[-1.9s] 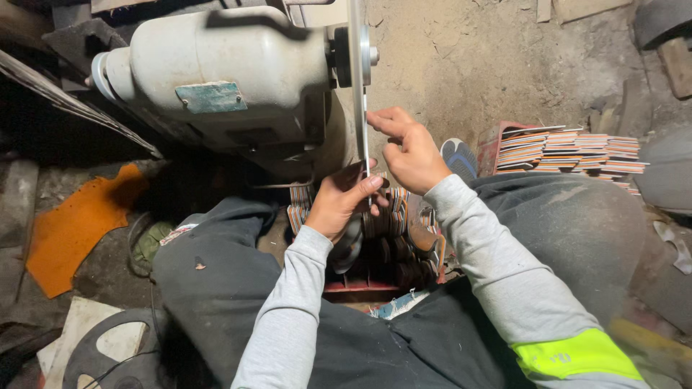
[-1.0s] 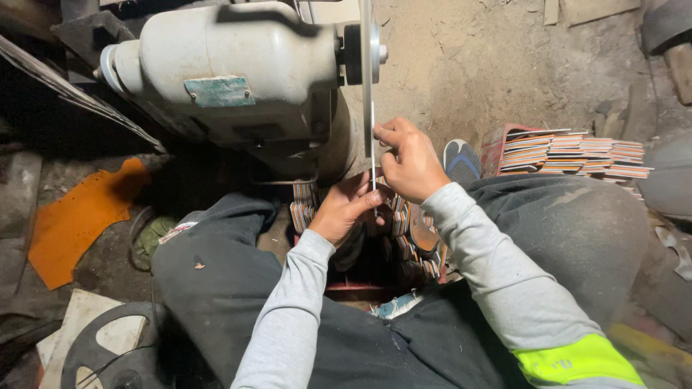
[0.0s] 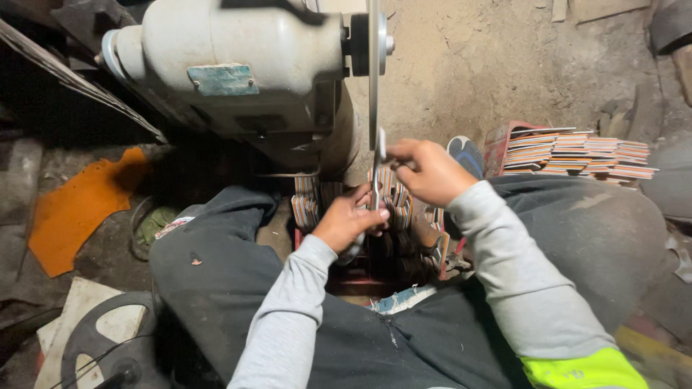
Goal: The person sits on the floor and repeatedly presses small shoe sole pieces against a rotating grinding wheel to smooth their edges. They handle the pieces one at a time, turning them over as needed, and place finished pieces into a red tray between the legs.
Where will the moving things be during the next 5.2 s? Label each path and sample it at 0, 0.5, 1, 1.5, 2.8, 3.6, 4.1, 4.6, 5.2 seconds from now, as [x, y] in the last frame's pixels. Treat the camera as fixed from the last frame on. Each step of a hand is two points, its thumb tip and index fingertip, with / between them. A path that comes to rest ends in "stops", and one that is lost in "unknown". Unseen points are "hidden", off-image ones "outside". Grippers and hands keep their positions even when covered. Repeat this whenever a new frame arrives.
white curved sole piece: [377, 173] [379, 157] [385, 176] [385, 163] [385, 174] [383, 137] [382, 154] [345, 206] [352, 223]
orange curved sole piece: [425, 224] [425, 224] [425, 224] [425, 224] [425, 224] [425, 224] [425, 224] [425, 224] [423, 192]
left hand: [387, 214]/[387, 191] [384, 179]/[388, 164] [368, 215]/[355, 191] [387, 210]/[380, 180] [357, 197]/[329, 164] [387, 186]/[384, 160] [383, 223]/[380, 194] [326, 243]/[327, 220] [340, 263]/[331, 229]
right hand: [401, 169]/[384, 150] [398, 139]/[377, 108] [434, 158]/[405, 153] [415, 143]/[397, 132] [412, 181]/[406, 178] [397, 147]/[382, 117] [398, 172]/[376, 150] [411, 175]/[413, 166] [413, 215]/[413, 212]

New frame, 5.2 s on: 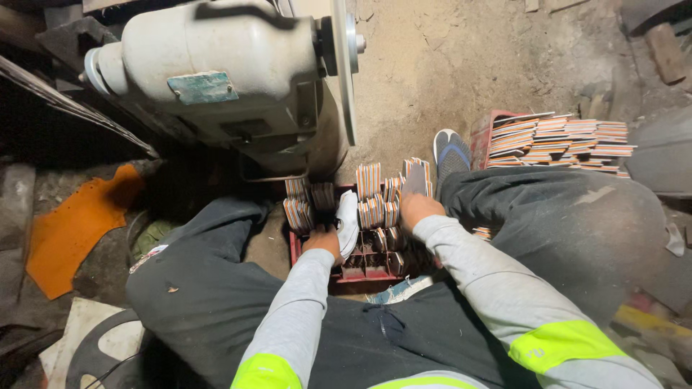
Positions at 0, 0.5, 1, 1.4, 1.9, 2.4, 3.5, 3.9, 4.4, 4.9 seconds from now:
orange curved sole piece: [415, 186] [397, 183] [385, 214] [384, 144] [380, 116] [372, 152] [368, 123] [362, 120] [374, 146] [359, 112]
left hand: [341, 262]/[330, 229] [353, 265]/[343, 235] [374, 244]/[383, 237] [378, 201]/[379, 187] [375, 182]/[376, 172] [377, 214]/[369, 189] [377, 183]/[374, 167] [369, 182]/[371, 180] [376, 212]/[360, 183] [370, 184]/[368, 170]
right hand: [411, 210]/[410, 207] [398, 203]/[414, 188] [398, 194]/[386, 184] [375, 147]/[371, 116] [382, 136]/[362, 109] [393, 157]/[375, 138] [384, 143]/[367, 111] [377, 149]/[360, 114] [396, 167]/[378, 146] [380, 152]/[358, 111]

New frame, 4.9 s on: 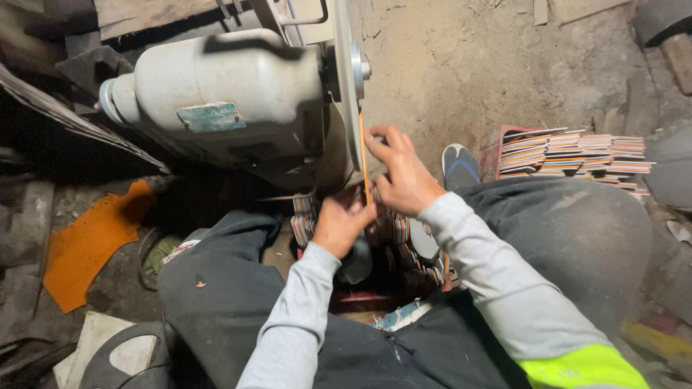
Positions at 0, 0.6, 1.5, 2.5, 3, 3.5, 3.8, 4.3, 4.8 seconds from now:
orange curved sole piece: [363, 159] [394, 201] [368, 166] [377, 205] [369, 166] [383, 200] [377, 176] [381, 202] [392, 199]
left hand: [378, 206]/[375, 191] [394, 251]/[364, 192] [389, 211]/[385, 195] [395, 253]/[383, 218] [383, 200]/[383, 183] [397, 251]/[377, 215] [395, 211]/[391, 187] [387, 246]/[360, 218] [408, 252]/[384, 207]
right hand: [388, 175]/[366, 135] [416, 200]/[412, 174] [394, 169]/[372, 142] [392, 215]/[381, 192] [384, 160]/[364, 134] [407, 202]/[387, 183] [390, 162]/[376, 146] [411, 212]/[396, 206] [408, 196]/[390, 172]

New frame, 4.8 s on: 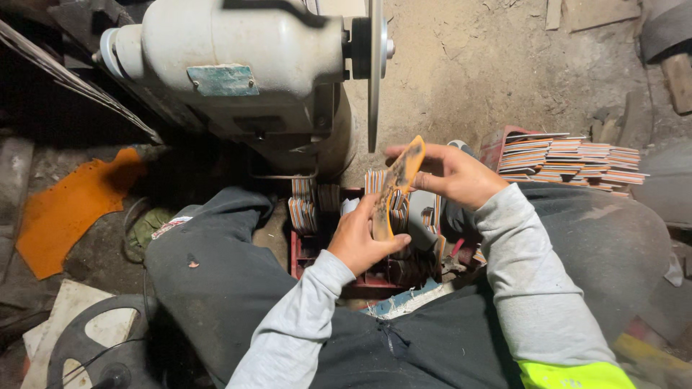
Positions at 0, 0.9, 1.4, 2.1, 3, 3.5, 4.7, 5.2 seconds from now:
orange curved sole piece: [395, 184] [374, 144] [378, 151] [379, 187] [371, 155] [379, 135] [387, 193] [366, 128]
left hand: [407, 238]/[385, 192] [387, 199]/[384, 171] [386, 204]/[385, 181] [378, 233]/[369, 203] [379, 212]/[381, 195] [389, 191]/[380, 168] [384, 227]/[368, 179] [379, 170]/[379, 164]
right hand: [412, 181]/[394, 156] [398, 152]/[376, 123] [399, 159]/[380, 136] [410, 189]/[383, 176] [387, 173]/[375, 145] [391, 149]/[380, 125] [411, 176]/[400, 162] [392, 135]/[368, 109]

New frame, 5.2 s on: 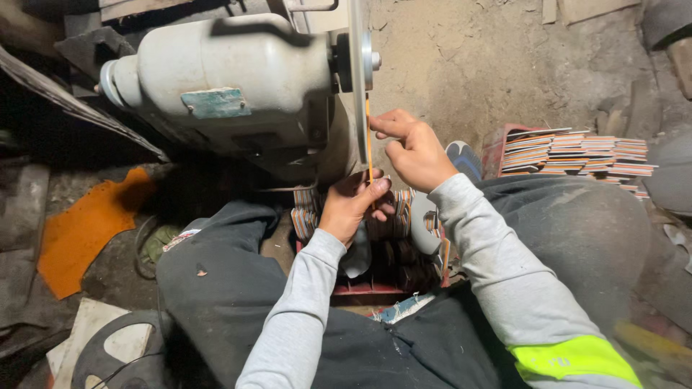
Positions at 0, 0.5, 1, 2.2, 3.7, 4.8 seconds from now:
orange curved sole piece: [369, 143] [380, 192] [374, 164] [377, 166] [376, 145] [400, 190]
left hand: [383, 184]/[383, 177] [392, 235]/[382, 215] [387, 207]/[389, 195] [393, 207]/[392, 192] [389, 184]/[388, 176] [377, 217]/[350, 193]
right hand: [395, 148]/[370, 124] [414, 196]/[389, 184] [403, 166]/[376, 145] [397, 166]/[381, 143] [407, 152]/[377, 122] [423, 191]/[419, 191]

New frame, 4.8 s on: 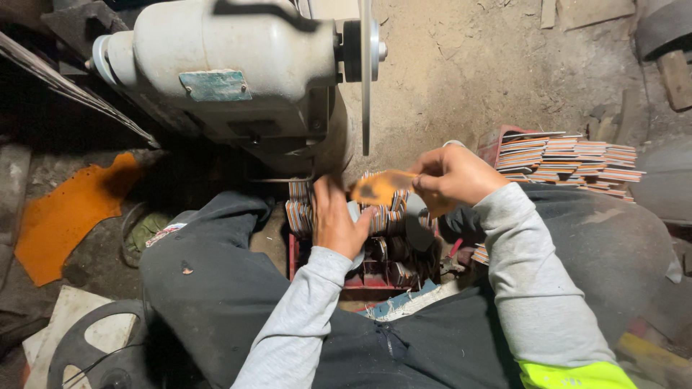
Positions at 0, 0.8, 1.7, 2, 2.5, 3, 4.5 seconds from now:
orange curved sole piece: [396, 184] [372, 142] [374, 192] [350, 197] [348, 233] [352, 239] [350, 247]
white curved sole piece: [417, 227] [417, 227] [417, 227] [417, 227] [419, 193] [416, 203] [367, 147]
left hand: [372, 211]/[345, 186] [380, 184]/[379, 163] [373, 229]/[354, 188] [360, 226]/[339, 211] [362, 233]/[338, 227] [358, 216]/[342, 205] [372, 202]/[374, 183]
right hand: [420, 186]/[415, 186] [394, 148]/[373, 112] [387, 185]/[387, 190] [384, 191]/[385, 183] [403, 224]/[417, 217] [405, 221]/[425, 203] [385, 158]/[368, 129]

